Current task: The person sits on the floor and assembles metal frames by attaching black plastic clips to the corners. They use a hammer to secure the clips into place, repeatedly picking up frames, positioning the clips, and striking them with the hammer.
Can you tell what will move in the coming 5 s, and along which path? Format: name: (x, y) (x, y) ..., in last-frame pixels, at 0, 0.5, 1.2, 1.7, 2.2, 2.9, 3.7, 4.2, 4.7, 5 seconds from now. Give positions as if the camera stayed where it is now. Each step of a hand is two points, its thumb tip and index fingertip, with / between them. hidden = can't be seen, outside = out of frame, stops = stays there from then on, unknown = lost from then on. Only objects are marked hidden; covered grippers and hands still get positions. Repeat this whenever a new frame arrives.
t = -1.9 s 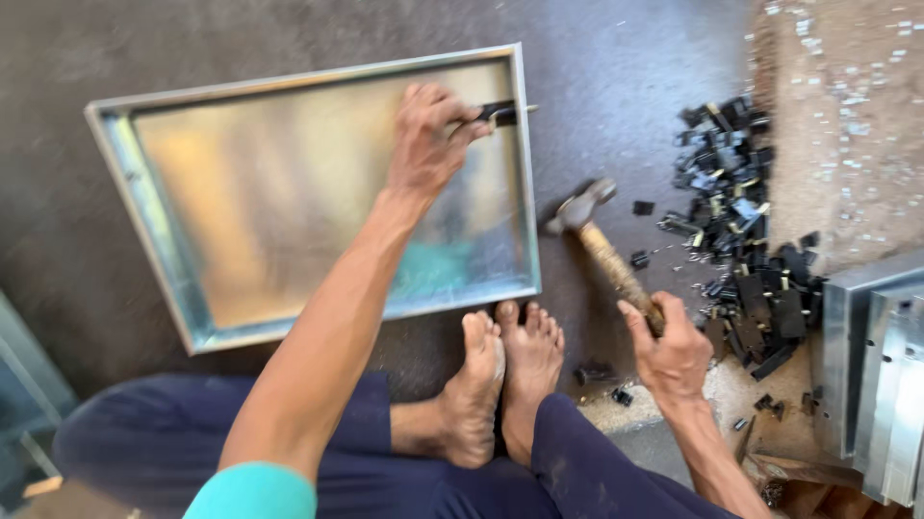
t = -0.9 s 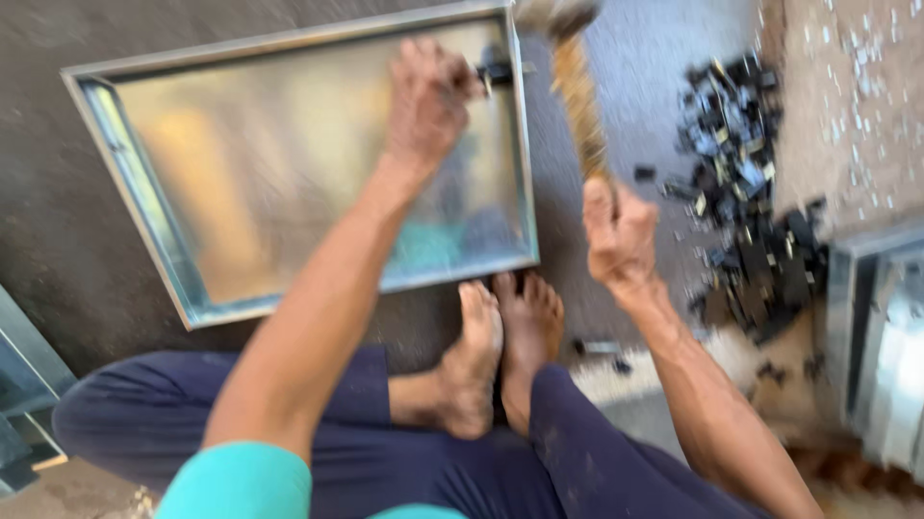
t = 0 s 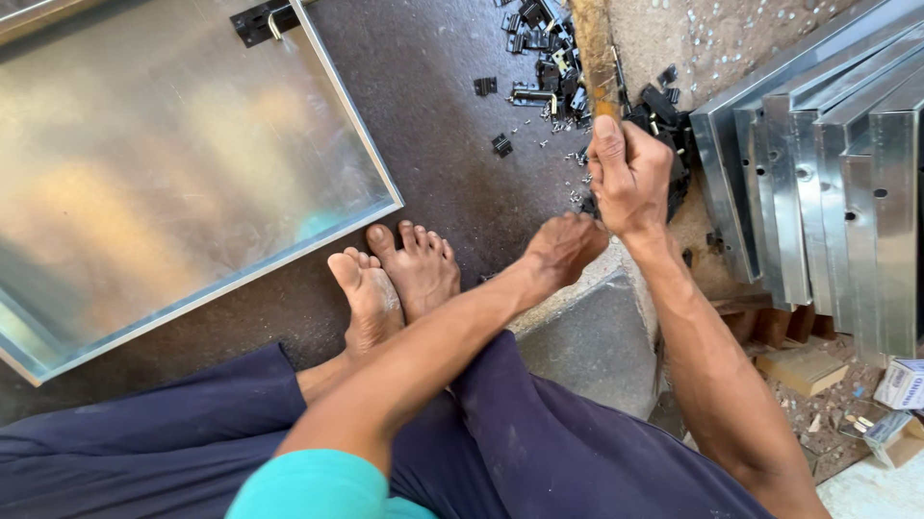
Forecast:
wooden-handled ball-peen hammer: (595, 50) (535, 53) (468, 84) (380, 13) (488, 71) (512, 157) (395, 36) (426, 108) (512, 224) (512, 224)
black latch clip with brass pin: (264, 22) (264, 22) (264, 22) (264, 22) (264, 22) (264, 22) (264, 22) (264, 22) outside outside
thin steel punch: hidden (293, 13) outside outside hidden hidden hidden (493, 125) stops
thick cylindrical steel punch: (486, 278) (486, 278) (486, 278) (486, 278) outside outside outside outside (440, 63) (533, 115)
left hand: (578, 248)/(582, 244) (291, 2)/outside outside outside (301, 9)/outside outside outside outside (292, 28)/(259, 3) (258, 74)/(229, 45)
right hand: (604, 123)/(594, 162) (562, 140)/(562, 180) (497, 163)/(498, 184) (428, 103)/(456, 141) (517, 138)/(532, 174) (536, 215)/(554, 245) (438, 116)/(462, 150) (454, 174)/(469, 185) (569, 162)/(574, 153) (546, 130)/(552, 119)

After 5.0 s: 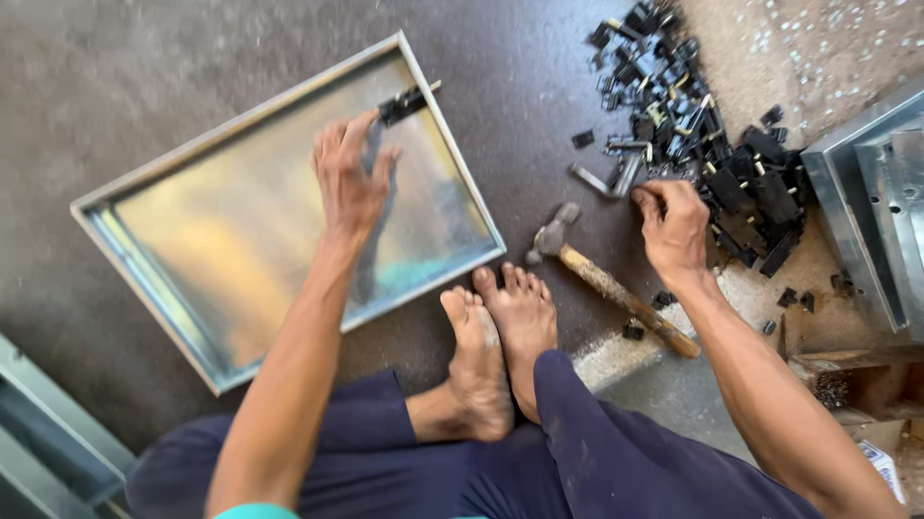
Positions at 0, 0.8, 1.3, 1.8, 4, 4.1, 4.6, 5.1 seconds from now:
wooden-handled ball-peen hammer: (601, 280) (601, 280) (588, 271) (539, 188) (519, 109) (673, 121) (615, 130) (620, 223)
shiny rectangular metal frame: (296, 213) (212, 186) (304, 221) (306, 215) (328, 213) (328, 214) (326, 205) (323, 214)
black latch clip with brass pin: (403, 105) (403, 105) (403, 105) (403, 105) (442, 98) (442, 98) (444, 85) (439, 89)
left hand: (393, 155)/(375, 134) (255, 155)/(228, 186) (407, 293)/(385, 302) (377, 79)/(375, 90) (417, 101)/(373, 50) (417, 98)/(375, 47) (417, 89)/(367, 26) (422, 83)/(378, 56)
right hand: (638, 194)/(643, 184) (420, 123)/(415, 101) (587, 298)/(615, 261) (562, 275)/(574, 248) (526, 227)/(531, 228) (532, 219)/(531, 224) (532, 210)/(531, 218) (643, 286)/(662, 293)

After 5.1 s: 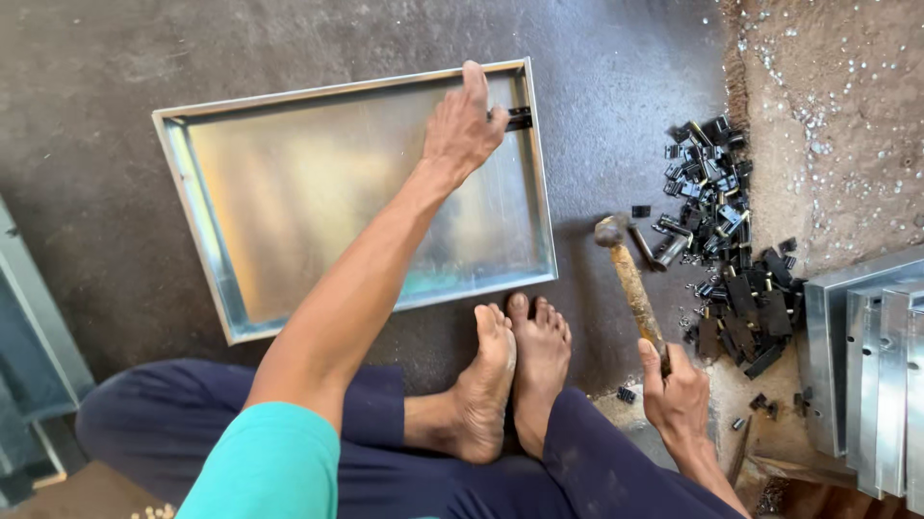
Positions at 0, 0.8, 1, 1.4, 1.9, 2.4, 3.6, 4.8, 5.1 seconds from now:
wooden-handled ball-peen hammer: (631, 285) (690, 316) (718, 330) (718, 330) (718, 330) (718, 330) (718, 330) (574, 228) (564, 202)
shiny rectangular metal frame: (368, 199) (309, 189) (365, 183) (323, 145) (356, 158) stops
black latch clip with brass pin: (515, 120) (301, 214) (235, 243) stops
black latch clip with brass pin: hidden hidden hidden (751, 285) (721, 261) (414, 183) (483, 184) (511, 174) (509, 171)
left hand: (506, 110)/(472, 73) (281, 347)/(233, 274) (353, 322)/(356, 306) (465, 239)/(444, 223) (495, 209)/(494, 193) (465, 243)/(445, 226) (463, 197)/(460, 176) (490, 176)/(480, 174) (489, 171)/(478, 174)
right hand: (646, 346)/(656, 357) (512, 255)/(522, 227) (558, 268)/(563, 239) (717, 293)/(740, 267) (700, 257)/(698, 251) (692, 268)/(696, 272) (497, 191)/(510, 200) (577, 278)/(583, 290) (567, 253)/(576, 270)

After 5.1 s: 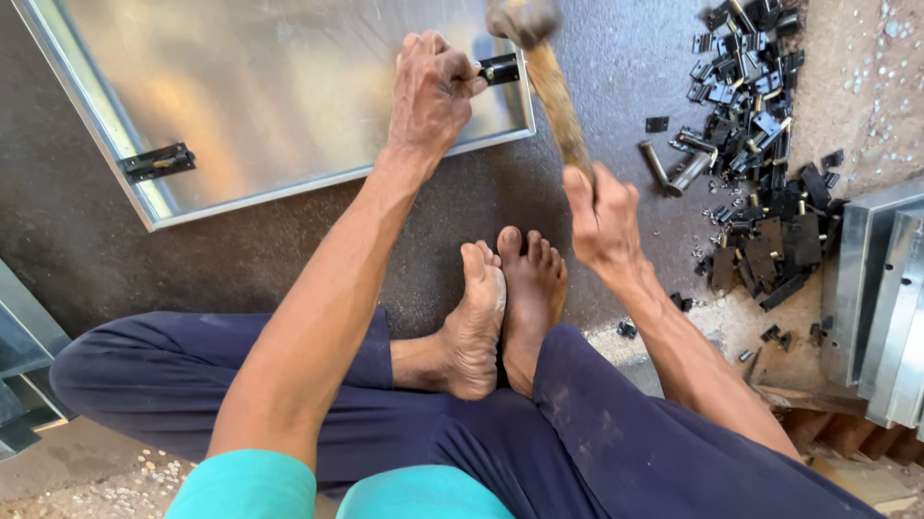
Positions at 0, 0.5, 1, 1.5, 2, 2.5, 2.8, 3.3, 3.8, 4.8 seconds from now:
wooden-handled ball-peen hammer: (554, 101) (645, 252) (621, 262) (688, 108) (637, 110) (650, 284) (648, 272) (603, 207) (804, 181) (623, 258)
black latch clip with brass pin: (495, 69) (518, 74) (518, 74) (518, 74) (518, 74) (518, 74) (518, 74) (518, 74) (518, 74) (523, 80)
thin steel punch: (654, 163) (593, 104) (514, 27) (517, 33) (536, 37) (716, 213) stops
thick cylindrical steel punch: (689, 173) (689, 173) (689, 173) (689, 173) (689, 173) (710, 149) (641, 101) (501, 40) (509, 45) (604, 250)
left hand: (480, 76)/(467, 79) (562, 151)/(592, 129) (534, 66)/(538, 51) (515, 44)/(520, 27) (513, 50)/(523, 30) (679, 163)/(693, 143) (645, 119)/(645, 94) (495, 56)/(502, 23) (498, 56)/(508, 38) (511, 86)/(496, 73)
right hand: (569, 171)/(580, 192) (645, 299)/(636, 319) (633, 314)/(633, 338) (678, 219)/(664, 248) (631, 189)/(646, 217) (656, 335)/(655, 348) (660, 327)/(662, 351) (616, 269)/(620, 295) (634, 197)/(630, 205) (669, 272)/(668, 276)

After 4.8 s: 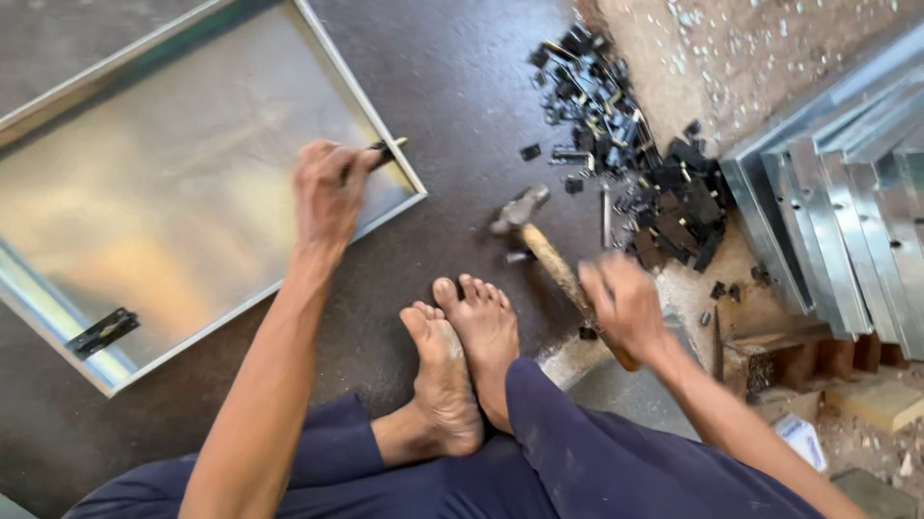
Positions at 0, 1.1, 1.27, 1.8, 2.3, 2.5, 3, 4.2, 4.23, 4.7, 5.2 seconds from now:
wooden-handled ball-peen hammer: (554, 264) (551, 228) (551, 228) (564, 245) (444, 193) (443, 185) (429, 192) (618, 163) (526, 157) (521, 217) (418, 241)
shiny rectangular metal frame: (180, 195) (189, 191) (136, 198) (198, 203) (195, 210) (183, 210) (182, 208) (160, 204) (160, 204) (160, 204) (138, 217)
black latch clip with brass pin: (372, 157) (354, 114) (354, 114) (354, 114) (354, 114) (354, 114) (354, 114) (370, 122) (370, 119) (364, 107) (313, 173)
left hand: (382, 157)/(366, 151) (340, 191)/(316, 199) (328, 181)/(304, 188) (361, 215)/(345, 212) (367, 215)/(355, 212) (365, 213)/(353, 209) (370, 216)/(355, 213) (340, 115)/(314, 116) (338, 113)/(315, 115) (354, 105)/(316, 97) (193, 306)/(223, 296)
right hand: (593, 264)/(597, 266) (412, 171)/(421, 162) (381, 169)/(401, 138) (583, 297)/(599, 277) (474, 248)/(490, 258) (476, 243)/(492, 264) (474, 243)/(492, 256) (511, 224)/(501, 237) (494, 231)/(489, 241) (553, 262)/(568, 255) (328, 251)/(304, 225)

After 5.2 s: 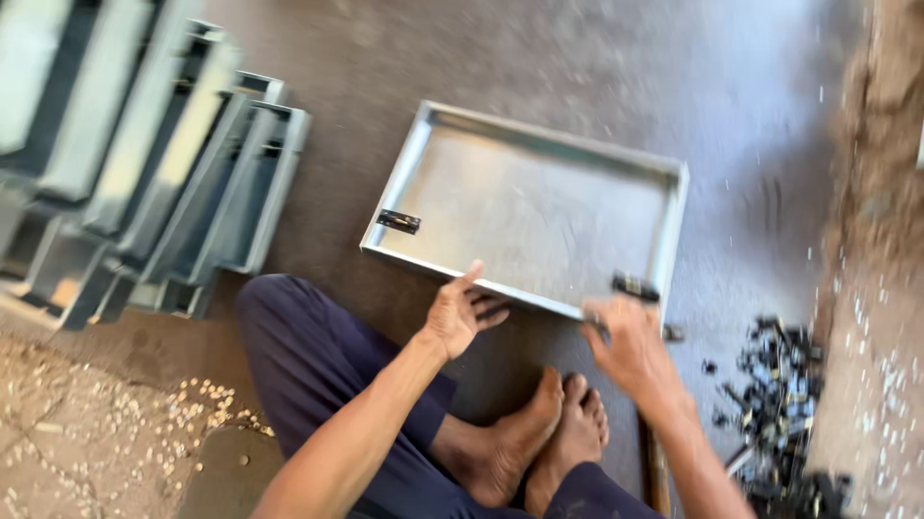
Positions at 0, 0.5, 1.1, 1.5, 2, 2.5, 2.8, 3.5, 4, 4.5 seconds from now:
shiny rectangular metal frame: (534, 213) outside outside hidden hidden hidden hidden hidden hidden hidden
metal frame with white stains: hidden hidden hidden hidden outside outside (760, 350) (551, 261) (569, 243) (569, 243)
black latch clip with brass pin: hidden hidden hidden hidden hidden hidden hidden hidden (729, 481) (529, 282)
left hand: (488, 271)/(495, 281) (187, 56)/(167, 19) (105, 55)/(65, 53) (505, 136)/(498, 96) outside (854, 505)/(832, 454) (578, 282)/(603, 240) (553, 368)/(552, 346) (594, 331)/(613, 314) (511, 282)/(517, 267)
right hand: (584, 328)/(589, 302) (395, 128)/(401, 107) (249, 138)/(206, 94) (689, 245)/(695, 226) outside outside (741, 483)/(744, 457) outside (714, 469)/(726, 463) (701, 470)/(707, 471)

